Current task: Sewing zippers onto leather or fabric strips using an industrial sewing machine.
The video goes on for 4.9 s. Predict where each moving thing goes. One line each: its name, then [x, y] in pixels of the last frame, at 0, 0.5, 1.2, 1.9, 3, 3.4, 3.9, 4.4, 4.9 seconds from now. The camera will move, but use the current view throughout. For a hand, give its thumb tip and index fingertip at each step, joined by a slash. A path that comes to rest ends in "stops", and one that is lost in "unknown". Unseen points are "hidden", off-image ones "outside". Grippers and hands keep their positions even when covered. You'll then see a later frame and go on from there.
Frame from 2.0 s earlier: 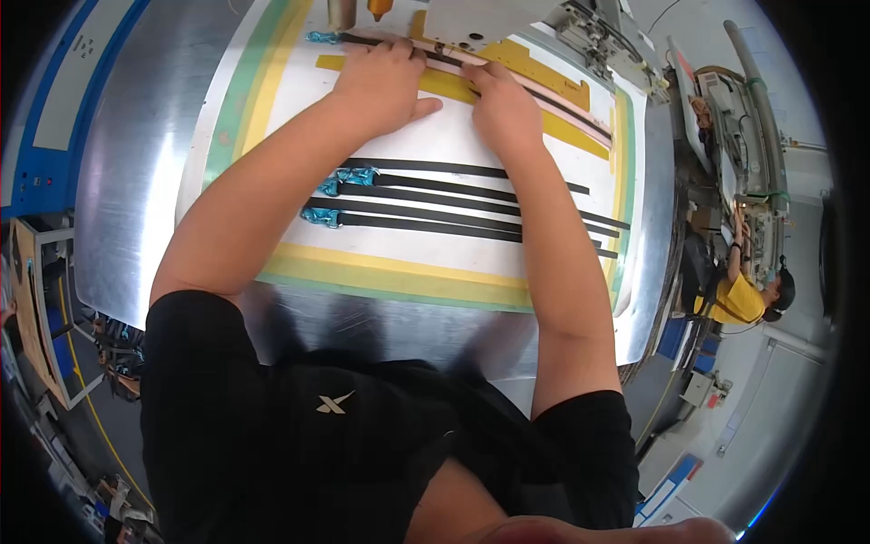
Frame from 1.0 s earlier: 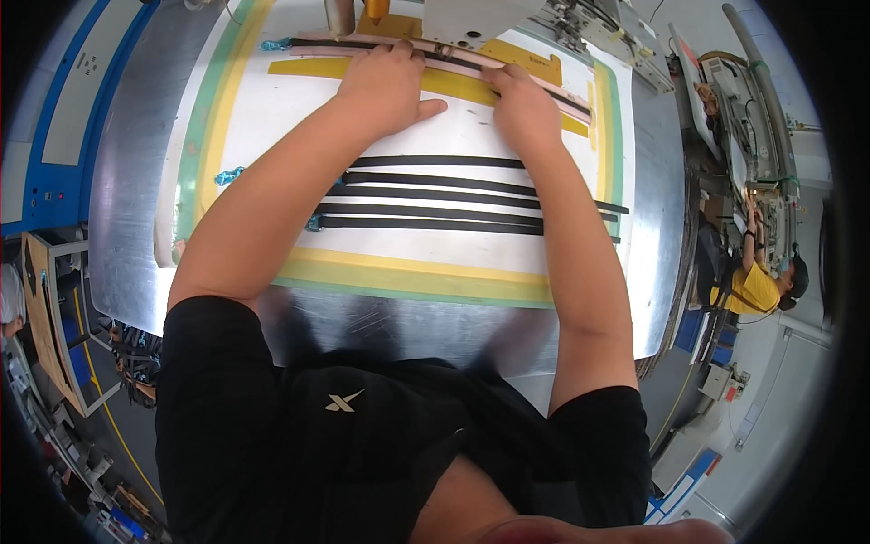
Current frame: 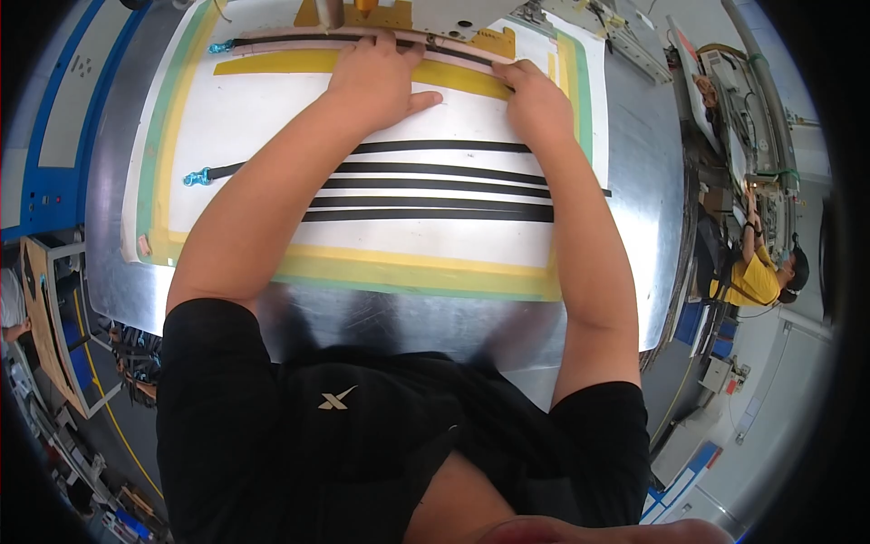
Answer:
black strap with blue-wrapped clasp: [387, 41] [363, 40] [349, 41] [364, 44] [350, 47] [352, 48] [292, 144] [281, 167] [302, 162]
small black thread snips: hidden hidden hidden [500, 104] [489, 119] [517, 123] [508, 116] [463, 76] hidden
left hand: [429, 93]/[413, 45] [435, 97]/[412, 51] [461, 101]/[438, 55] [475, 112]/[461, 63] [204, 57]/[185, 56] [181, 49]/[173, 78] [130, 248]/[138, 260] [133, 274]/[143, 288] [145, 243]/[150, 258]
right hand: [521, 92]/[497, 70] [541, 101]/[519, 79] [522, 96]/[500, 73] [508, 104]/[485, 82] [497, 121]/[480, 98] [510, 124]/[494, 101] [500, 125]/[500, 100] [471, 88]/[466, 72] [484, 111]/[484, 101]

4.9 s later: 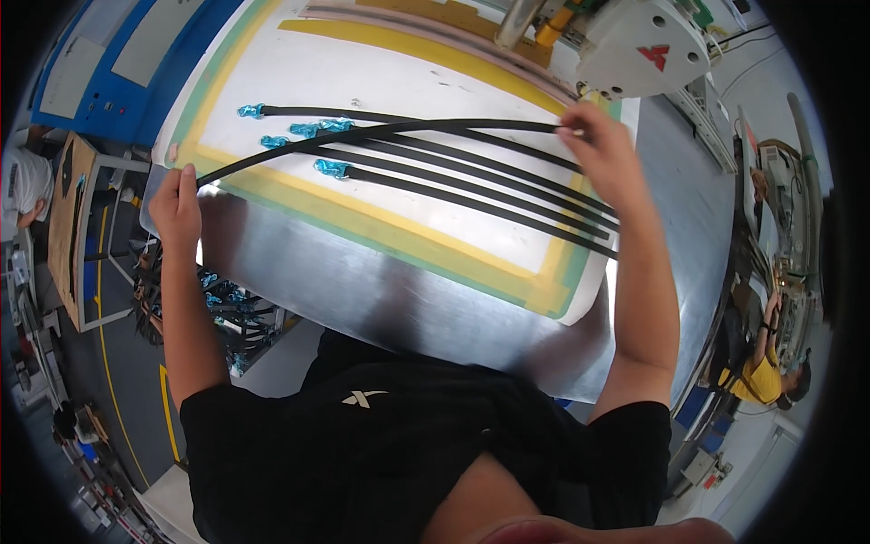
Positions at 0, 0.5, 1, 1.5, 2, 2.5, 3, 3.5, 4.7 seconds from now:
black strap with blue-wrapped clasp: [374, 131] [737, 347] [670, 506] [609, 447] hidden hidden hidden hidden hidden
left hand: [188, 164]/[188, 181] outside/[589, 521] outside/[641, 508] [484, 262]/[499, 251] [444, 287]/[484, 253] [400, 320]/[435, 277] [324, 364]/[362, 359] [366, 335]/[411, 344] [348, 352]/[395, 314]

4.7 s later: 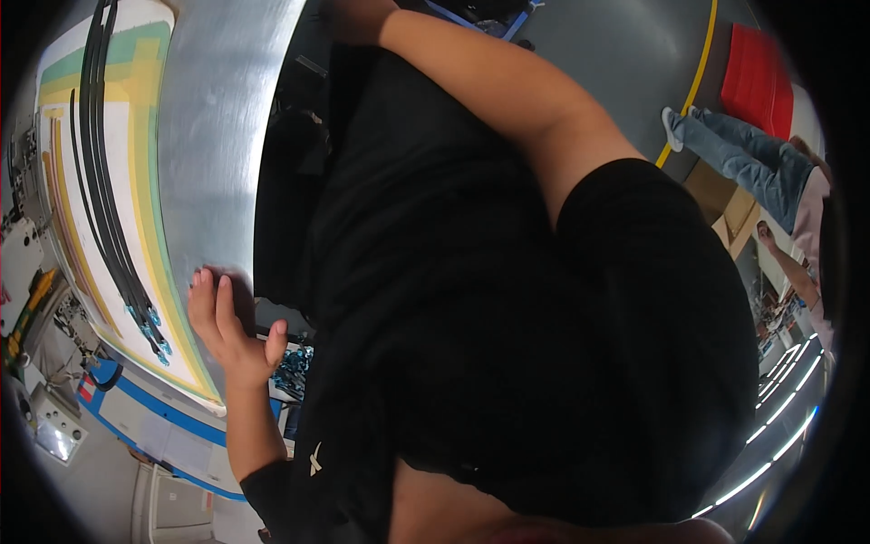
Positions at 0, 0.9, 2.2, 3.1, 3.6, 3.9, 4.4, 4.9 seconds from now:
black strap with blue-wrapped clasp: [88, 218] [88, 218] [100, 254] [107, 238] [101, 240] [104, 244] [104, 247] [97, 235]
bunch of black straps with blue clasps: [106, 190] [106, 190] [137, 263] [151, 354] stops
left hand: [281, 316]/[224, 276] [264, 389]/[227, 371] [122, 327]/[123, 322] [120, 316]/[102, 309] stops
right hand: [324, 25]/[337, 23] [279, 150]/[293, 139] [151, 279]/[127, 267] [107, 300]/[104, 302] [103, 292]/[101, 301] [104, 291]/[104, 298] [101, 299]/[103, 302] [96, 293]/[96, 292]

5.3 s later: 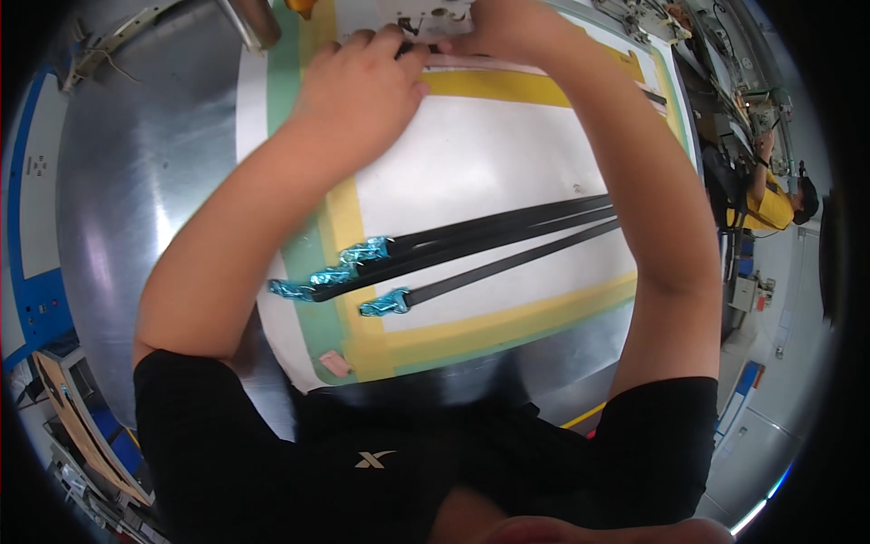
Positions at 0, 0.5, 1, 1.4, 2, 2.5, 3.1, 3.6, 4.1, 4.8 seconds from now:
black strap with blue-wrapped clasp: [496, 49] [502, 57] [532, 63] [529, 64] [518, 61] [527, 61] stops
small black thread snips: hidden hidden hidden hidden hidden [469, 74] [453, 74] [447, 82] stops
left hand: [414, 86]/[422, 49] [401, 86]/[413, 47] [403, 90]/[410, 47] [424, 96]/[418, 48] [419, 86]/[416, 65] [423, 105]/[415, 51] [415, 103]/[403, 50] [412, 107]/[400, 50] [414, 102]/[401, 47] [422, 102]/[405, 47]
right hand: [448, 38]/[459, 11] [596, 69]/[610, 54] [657, 108]/[682, 107] [661, 109]/[662, 108] [553, 57]/[561, 57] [474, 71]/[467, 50] [472, 68]/[464, 63] [469, 73]/[455, 67] stops

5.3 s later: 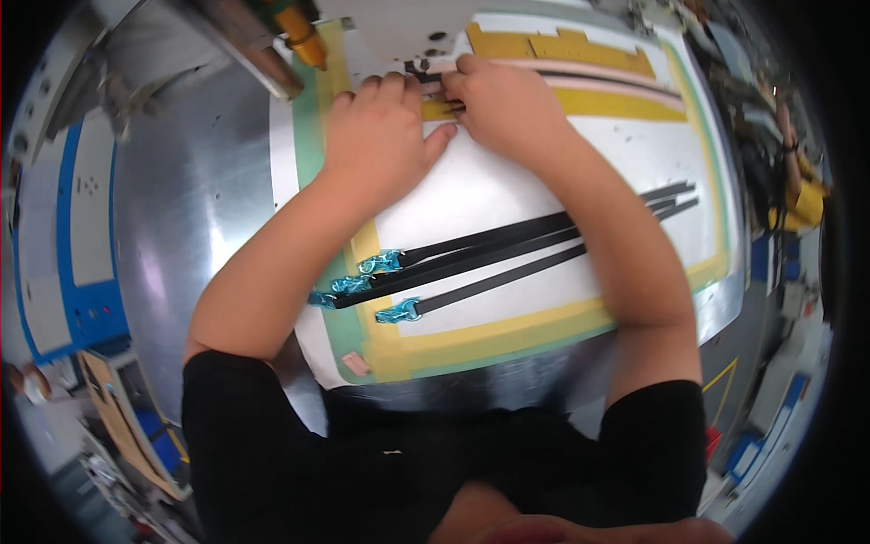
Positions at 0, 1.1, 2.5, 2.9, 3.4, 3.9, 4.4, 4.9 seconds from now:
black strap with blue-wrapped clasp: [523, 73] [521, 71] [518, 63] [519, 59] [507, 55] [480, 58] [452, 61] [436, 68]
small black thread snips: [453, 109] [505, 85] hidden hidden hidden hidden hidden hidden
left hand: [441, 126]/[408, 85] [467, 119]/[438, 85] [520, 117]/[483, 71] [547, 114]/[508, 67] [569, 120]/[529, 69] [571, 116]/[533, 66] [560, 114]/[523, 67] [549, 119]/[506, 67]
right hand: [464, 101]/[459, 99] [526, 86]/[493, 74] [574, 82]/[546, 67] [599, 81]/[574, 66] [592, 81]/[566, 67] [610, 81]/[584, 66] [623, 83]/[604, 71] [608, 87]/[584, 71]

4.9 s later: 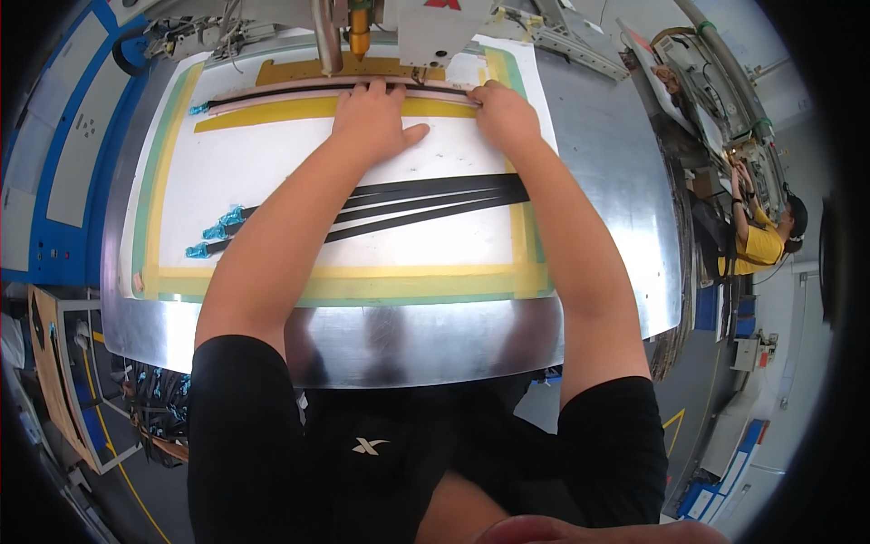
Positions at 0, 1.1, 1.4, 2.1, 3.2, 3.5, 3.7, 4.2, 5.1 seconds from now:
black strap with blue-wrapped clasp: [340, 87] [305, 86] [300, 85] [310, 86] [318, 88] [318, 86] [311, 87] [325, 89] [424, 97]
bunch of black straps with blue clasps: [381, 203] [381, 203] [381, 203] [381, 203] [381, 203] [381, 203] [381, 203] [363, 226] [386, 229]
left hand: [421, 130]/[396, 90] [428, 129]/[406, 85] [429, 127]/[405, 82] [320, 120]/[292, 87] [233, 124]/[221, 101] [239, 120]/[226, 95] [235, 120]/[216, 100] [238, 133]/[226, 102] [334, 147]/[327, 95]
right hand: [488, 107]/[471, 97] [459, 108]/[439, 94] [453, 109]/[441, 95] [467, 110]/[450, 94] [460, 99]/[464, 89] [461, 99]/[464, 89] [457, 101]/[460, 90] [412, 248]/[411, 201] [371, 104]/[382, 99]

